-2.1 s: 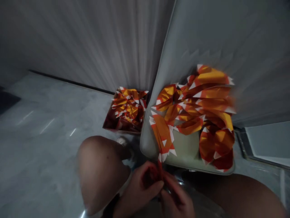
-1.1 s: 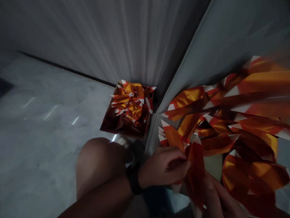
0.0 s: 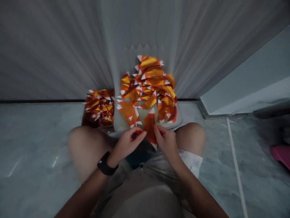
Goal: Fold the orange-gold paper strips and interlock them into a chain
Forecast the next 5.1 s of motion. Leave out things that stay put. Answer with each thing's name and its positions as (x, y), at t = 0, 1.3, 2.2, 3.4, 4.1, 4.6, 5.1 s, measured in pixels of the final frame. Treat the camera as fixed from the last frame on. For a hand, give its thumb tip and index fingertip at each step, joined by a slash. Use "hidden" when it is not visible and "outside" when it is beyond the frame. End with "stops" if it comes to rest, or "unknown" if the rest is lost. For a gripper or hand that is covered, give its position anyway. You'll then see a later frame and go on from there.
orange-gold folded paper strip: (150, 128) (147, 129) (145, 127) (146, 141) (148, 128) (154, 110) (152, 110)
left hand: (146, 132)/(144, 136) (142, 131)/(143, 134) (143, 134)/(141, 135) (141, 133)/(141, 137) (143, 121)/(143, 126) (129, 120)/(131, 121) (111, 133)/(115, 133)
right hand: (155, 126)/(152, 133) (149, 134)/(148, 137) (149, 136)/(147, 142) (150, 131)/(148, 135) (156, 128)/(153, 132) (154, 113)/(154, 114) (127, 116)/(131, 109)

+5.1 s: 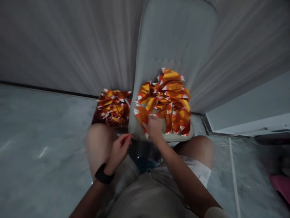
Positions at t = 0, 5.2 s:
right hand: (144, 121)/(148, 115) (167, 154)/(167, 143)

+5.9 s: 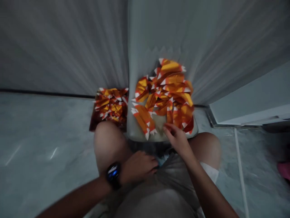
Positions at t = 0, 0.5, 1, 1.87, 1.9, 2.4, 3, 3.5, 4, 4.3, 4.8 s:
orange-gold folded paper strip: hidden hidden hidden (147, 117) (147, 117) (154, 108) (167, 122) (165, 135) (166, 142) (163, 142) (154, 135)
left hand: (154, 169)/(153, 170) (137, 169)/(136, 177) (144, 147)/(145, 149) (155, 119)/(151, 112) (155, 118)/(151, 112) (146, 109)/(145, 106) (145, 112)/(142, 104) (156, 126)/(151, 113) (150, 125)/(142, 115) (149, 124)/(140, 114) (160, 145)/(152, 128)
right hand: (165, 127)/(164, 125) (145, 120)/(151, 111) (145, 119)/(147, 118) (158, 123)/(154, 116) (157, 124)/(153, 117) (166, 121)/(161, 117) (179, 135)/(174, 131) (181, 148)/(174, 144) (179, 154)/(174, 150) (173, 154)/(170, 149) (162, 155)/(159, 145)

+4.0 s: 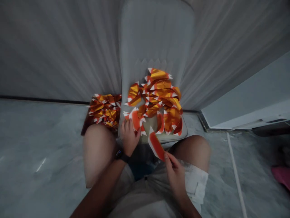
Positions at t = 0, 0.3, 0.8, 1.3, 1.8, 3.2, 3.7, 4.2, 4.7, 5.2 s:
orange-gold folded paper strip: (156, 145) (154, 146) (144, 138) (146, 149) (146, 147) (141, 106) (140, 101) stops
orange-gold folded paper strip: (135, 119) (134, 119) (135, 118) (135, 118) (135, 118) (135, 118) (135, 118) (136, 119) (138, 120) (146, 125)
left hand: (140, 129)/(133, 118) (139, 127)/(131, 118) (145, 144)/(139, 130) (148, 151)/(144, 137) (143, 147)/(144, 148) (136, 137)/(136, 142) (128, 123)/(126, 125) (130, 121)/(129, 125) (132, 124)/(128, 123) (129, 125)/(128, 124)
right hand: (166, 154)/(162, 152) (160, 154)/(158, 150) (148, 155)/(145, 146) (152, 158)/(150, 150) (158, 150)/(153, 150) (146, 102)/(145, 103) (139, 132)/(136, 132) (141, 129)/(140, 129) (140, 125)/(145, 125) (151, 134)/(148, 131)

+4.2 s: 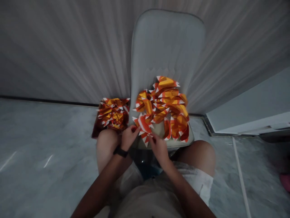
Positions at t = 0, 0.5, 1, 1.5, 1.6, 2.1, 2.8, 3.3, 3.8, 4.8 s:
orange-gold folded paper strip: (145, 125) (145, 125) (155, 132) (163, 152) (164, 154) (161, 149) (160, 156) (161, 159) (164, 152) (166, 106)
left hand: (140, 127)/(138, 130) (141, 129)/(137, 129) (139, 132)/(137, 130) (170, 160)/(166, 146) (172, 162)/(168, 146) (169, 154)/(161, 139) (157, 154)/(155, 156) (158, 151)/(156, 156) (160, 142)/(160, 147) (138, 132)/(136, 133)
right hand: (150, 136)/(149, 135) (148, 131)/(152, 130) (161, 142)/(157, 138) (171, 170)/(172, 158) (172, 169)/(173, 157) (173, 160)/(167, 157) (167, 157)/(163, 154) (168, 154)/(162, 156) (174, 151)/(169, 152) (151, 144)/(148, 141)

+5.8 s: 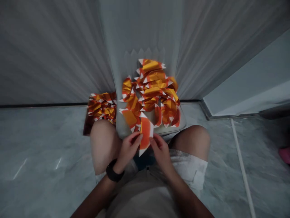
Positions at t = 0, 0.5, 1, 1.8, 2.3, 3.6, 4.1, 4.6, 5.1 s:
orange-gold folded paper strip: (145, 133) (144, 139) (147, 137) (148, 115) (148, 112) (134, 93) (132, 94) (132, 94) hidden
orange-gold folded paper strip: (129, 117) (129, 117) (129, 117) (129, 117) (129, 117) (129, 117) (130, 116) (129, 119) (129, 97)
left hand: (143, 135)/(143, 133) (144, 141)/(142, 128) (146, 137)/(144, 128) (146, 113)/(143, 118) (143, 106)/(141, 113) (121, 108)/(120, 112) (126, 114)/(126, 116) (121, 106)/(121, 107) (137, 104)/(137, 105)
right hand: (150, 137)/(150, 132) (144, 144)/(143, 132) (148, 143)/(146, 131) (153, 112)/(155, 121) (152, 110)/(155, 118) (137, 94)/(139, 97) (130, 122)/(132, 119) (138, 123)/(135, 122) (140, 109)/(136, 105)

